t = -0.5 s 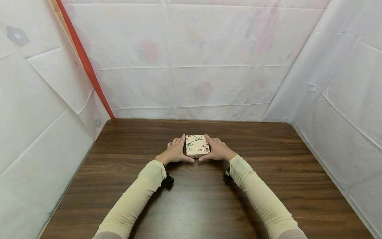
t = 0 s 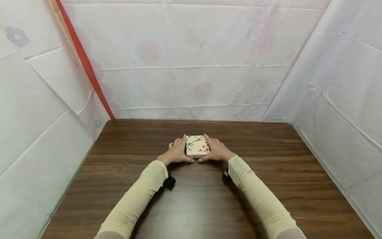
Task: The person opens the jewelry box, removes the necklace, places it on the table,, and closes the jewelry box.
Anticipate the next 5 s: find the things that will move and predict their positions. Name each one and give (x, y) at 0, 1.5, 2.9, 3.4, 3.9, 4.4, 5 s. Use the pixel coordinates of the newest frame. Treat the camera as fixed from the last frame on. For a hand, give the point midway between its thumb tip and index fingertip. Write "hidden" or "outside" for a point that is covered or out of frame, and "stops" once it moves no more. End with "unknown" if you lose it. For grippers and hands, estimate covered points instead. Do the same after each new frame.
cream floral box lid: (198, 145) (198, 146) (198, 143) (199, 142) (198, 141) (198, 140) (200, 136)
right hand: (196, 146) (196, 150) (196, 146) (196, 145) (197, 144) (197, 142) (198, 138)

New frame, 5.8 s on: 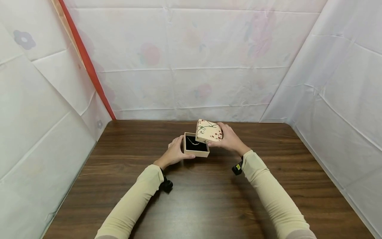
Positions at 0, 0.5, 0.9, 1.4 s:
cream floral box lid: (209, 131) (216, 131) (223, 132) (230, 136)
right hand: (207, 134) (214, 133) (221, 135) (229, 138)

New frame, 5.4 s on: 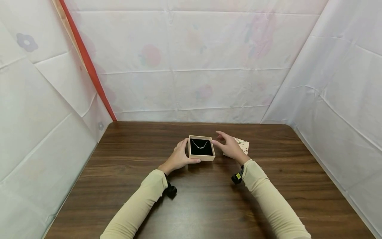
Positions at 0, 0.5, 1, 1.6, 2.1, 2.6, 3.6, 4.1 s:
cream jewelry box base: (202, 149) (202, 149) (202, 150) (203, 152) (201, 154) (198, 156) stops
thin silver necklace: (201, 147) (201, 147) (201, 148) (202, 151) (201, 153) (198, 154) stops
black foam insert: (201, 147) (201, 147) (202, 148) (202, 151) (201, 153) (198, 154) stops
left hand: (190, 149) (190, 148) (191, 149) (189, 152) (189, 153) (187, 155) stops
right hand: (209, 136) (206, 140) (205, 141) (206, 144) (205, 146) (201, 148) stops

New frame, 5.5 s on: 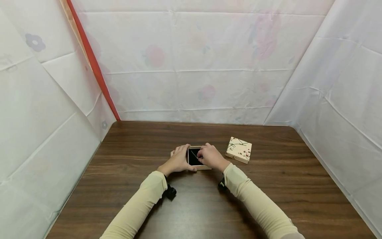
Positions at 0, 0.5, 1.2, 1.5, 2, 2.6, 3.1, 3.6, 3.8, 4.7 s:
left hand: (189, 157) (189, 157) (189, 157) (189, 157) (188, 157) (189, 156) (187, 156) (186, 155) (186, 152) (184, 150)
right hand: (193, 160) (194, 162) (193, 163) (193, 164) (189, 171) (190, 173) (193, 170) (193, 168) stops

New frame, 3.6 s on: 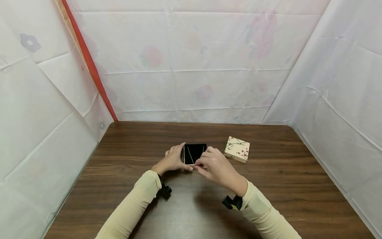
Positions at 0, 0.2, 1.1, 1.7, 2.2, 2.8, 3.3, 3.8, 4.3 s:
left hand: (184, 155) (184, 152) (182, 150) (182, 148) (182, 148) (181, 144) (180, 142) (182, 144) (181, 146)

